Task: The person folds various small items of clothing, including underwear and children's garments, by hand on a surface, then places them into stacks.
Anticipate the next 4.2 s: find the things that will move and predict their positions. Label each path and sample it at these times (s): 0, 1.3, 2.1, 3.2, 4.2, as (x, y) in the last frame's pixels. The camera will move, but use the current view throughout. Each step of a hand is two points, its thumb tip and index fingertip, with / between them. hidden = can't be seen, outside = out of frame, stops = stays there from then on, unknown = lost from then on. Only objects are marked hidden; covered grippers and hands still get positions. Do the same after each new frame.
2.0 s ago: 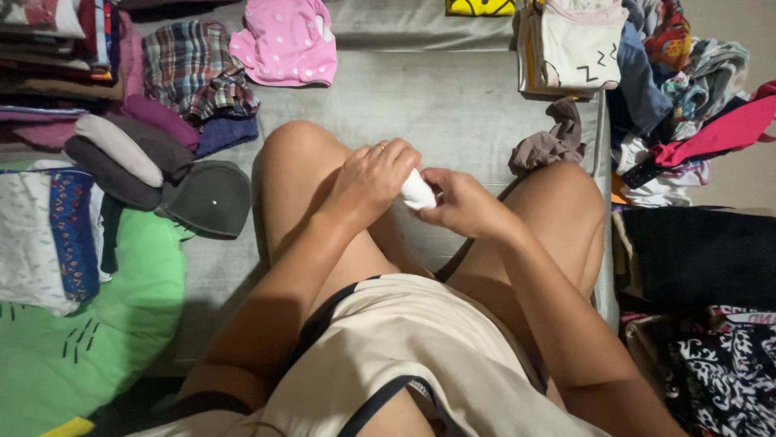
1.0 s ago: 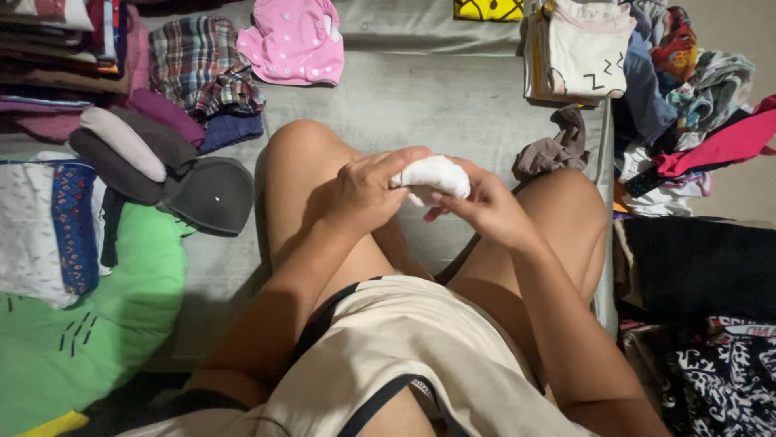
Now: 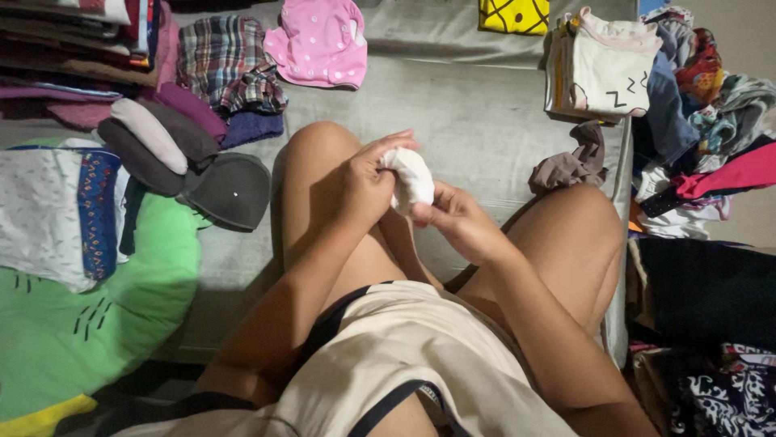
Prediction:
white rolled underwear: (410, 177) (419, 180) (217, 185) (102, 150) (102, 150)
taupe underwear: (571, 163) (571, 163) (571, 163) (552, 142) (443, 155)
left hand: (384, 175)/(409, 148) (395, 189)/(406, 165) (221, 190)/(206, 188) (403, 140)/(393, 79) (388, 114)/(414, 117)
right hand: (414, 207)/(402, 187) (432, 202)/(426, 169) (241, 204)/(226, 163) (539, 144)/(562, 117) (520, 162)/(508, 144)

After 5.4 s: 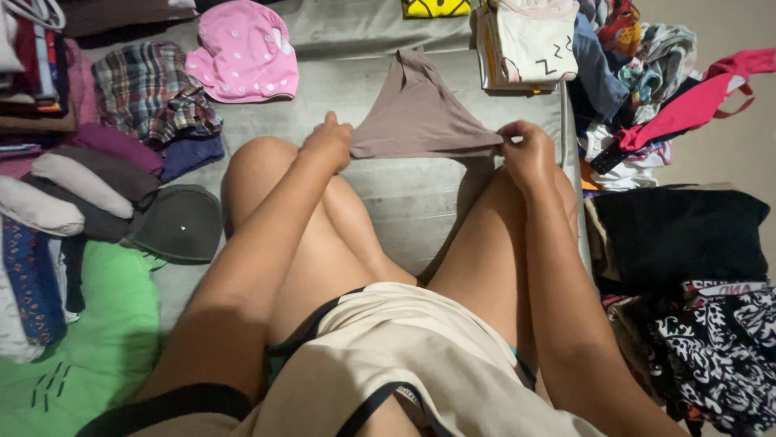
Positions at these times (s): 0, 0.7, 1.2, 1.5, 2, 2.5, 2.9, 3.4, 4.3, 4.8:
taupe underwear: (418, 119) (409, 113) (408, 111) (404, 112) (394, 122) (396, 99) (396, 100) (398, 99) (402, 109) (409, 107)
left hand: (335, 158)/(344, 137) (327, 116)/(344, 111) (335, 121)/(324, 123) (333, 121)/(339, 101) (407, 186)/(414, 153) (364, 126)/(373, 116) (346, 118)/(342, 113) (335, 118)/(332, 109) (364, 115)/(363, 116) (374, 117)/(367, 112)
right hand: (504, 142)/(502, 136) (500, 124)/(497, 123) (482, 133)/(485, 130) (471, 119)/(469, 113) (386, 110)/(378, 78) (433, 148)/(429, 127) (460, 119)/(463, 115) (476, 109)/(485, 108) (441, 119)/(446, 122) (446, 110)/(462, 115)

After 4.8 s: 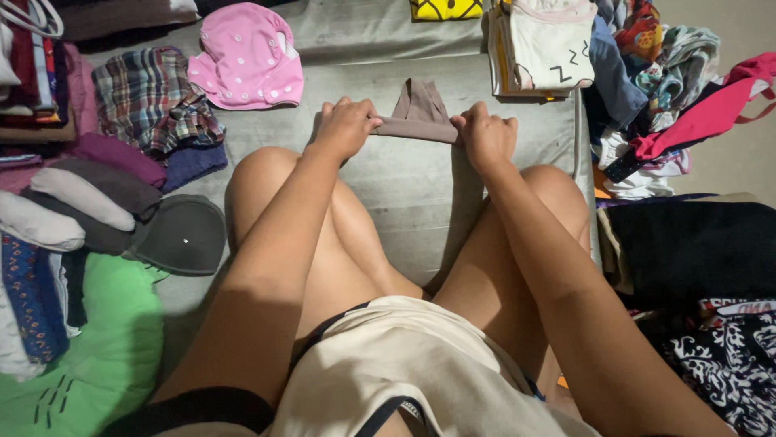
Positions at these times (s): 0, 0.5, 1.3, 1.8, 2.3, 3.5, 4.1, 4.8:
taupe underwear: (418, 117) (416, 117) (408, 133) (429, 116) (420, 135) (422, 151) (398, 139) (409, 184)
left hand: (382, 124)/(374, 120) (393, 147)/(397, 127) (409, 118)/(418, 134) (421, 115)/(422, 109) (412, 133)/(417, 135) (408, 156)/(381, 136) (402, 162)/(407, 150) (387, 170)/(410, 163)
right hand: (454, 117)/(471, 121) (429, 145)/(425, 131) (426, 125)/(422, 135) (449, 135)/(435, 138) (433, 148)/(435, 129) (431, 150)/(432, 143) (414, 164)/(402, 142) (424, 178)/(407, 161)

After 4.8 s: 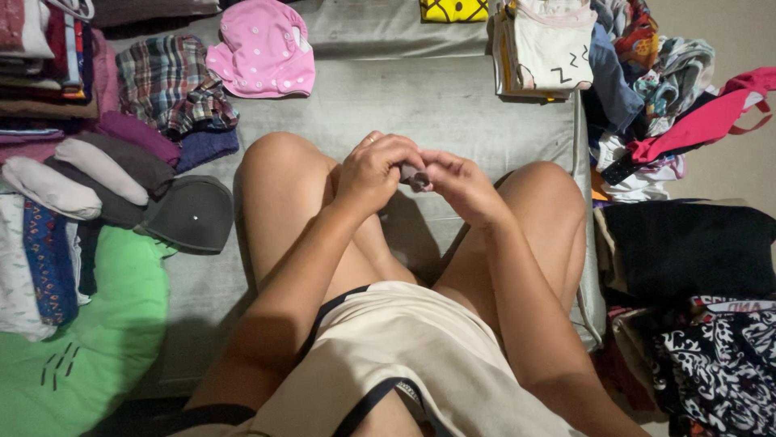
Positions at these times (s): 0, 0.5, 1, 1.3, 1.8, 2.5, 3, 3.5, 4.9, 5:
taupe underwear: (415, 177) (412, 157) (430, 162) (423, 149) (410, 151) (425, 163) (406, 160) (418, 171) (406, 156) (408, 161)
left hand: (393, 163)/(416, 156) (405, 168)/(403, 146) (404, 161)/(417, 164) (411, 161)/(403, 161) (399, 153)/(393, 144) (414, 171)/(405, 167) (385, 158)/(381, 150) (412, 158)/(418, 162) (393, 151)/(398, 151) (399, 151)/(407, 156)
right hand: (430, 172)/(413, 155) (428, 165)/(425, 148) (448, 161)/(440, 138) (441, 163)/(434, 133) (406, 174)/(399, 177) (430, 171)/(428, 163) (427, 163)/(415, 171) (441, 169)/(435, 135) (424, 169)/(419, 144) (429, 167)/(421, 141)

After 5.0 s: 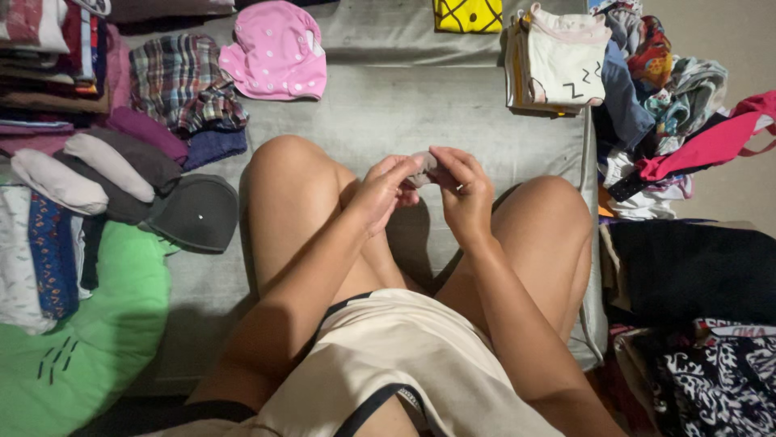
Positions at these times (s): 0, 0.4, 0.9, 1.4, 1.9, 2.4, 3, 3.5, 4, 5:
taupe underwear: (420, 168) (414, 152) (398, 159) (246, 192) (52, 193) (97, 175) stops
light blue shorts: (622, 97) (622, 97) (622, 97) (622, 97) (622, 97) (622, 97) (622, 97) (688, 29) (428, 137) (467, 150)
left hand: (410, 157)/(417, 162) (406, 161)/(398, 144) (382, 160)/(388, 137) (311, 157)/(311, 147) (159, 178)/(97, 147) (289, 137)/(246, 85) (511, 179)/(527, 135) (535, 77)/(566, 94) (385, 100)/(353, 77) (399, 98)/(396, 54)
right hand: (440, 174)/(433, 149) (440, 168)/(435, 153) (415, 178)/(427, 185) (321, 181)/(331, 169) (286, 215)/(281, 201) (340, 195)/(325, 177) (594, 132)/(604, 121) (730, 30)/(719, 44) (451, 216)/(458, 228) (613, 60)/(631, 53)

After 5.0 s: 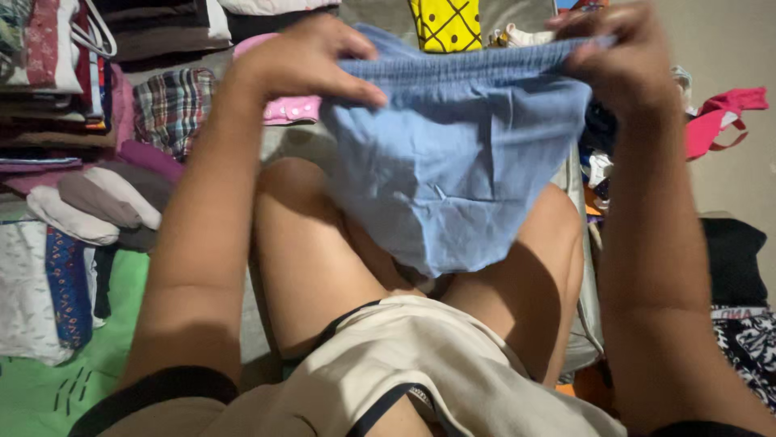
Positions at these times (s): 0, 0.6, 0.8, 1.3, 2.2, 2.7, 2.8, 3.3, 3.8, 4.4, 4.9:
light blue shorts: (449, 152) (432, 45) (412, 118) (386, 126) (424, 165) (428, 153) (442, 114) (410, 152) (539, 184) (758, 378) (749, 369)
left hand: (381, 106)/(376, 66) (265, 39)/(240, 19) (307, 155)/(301, 108) (411, 210)/(415, 188) (427, 193)/(381, 155) (428, 112)/(421, 109) (424, 73)/(419, 73) (382, 158)/(360, 148) (543, 154)/(568, 133) (694, 300)/(739, 275) (664, 295)/(705, 274)
right hand: (573, 62)/(589, 55) (578, 66)/(608, 69) (493, 201)/(482, 194) (455, 205)/(442, 141) (446, 113)/(465, 69) (477, 130)/(473, 130) (507, 93)/(501, 91) (431, 186)/(445, 188) (564, 187)/(621, 148) outside outside

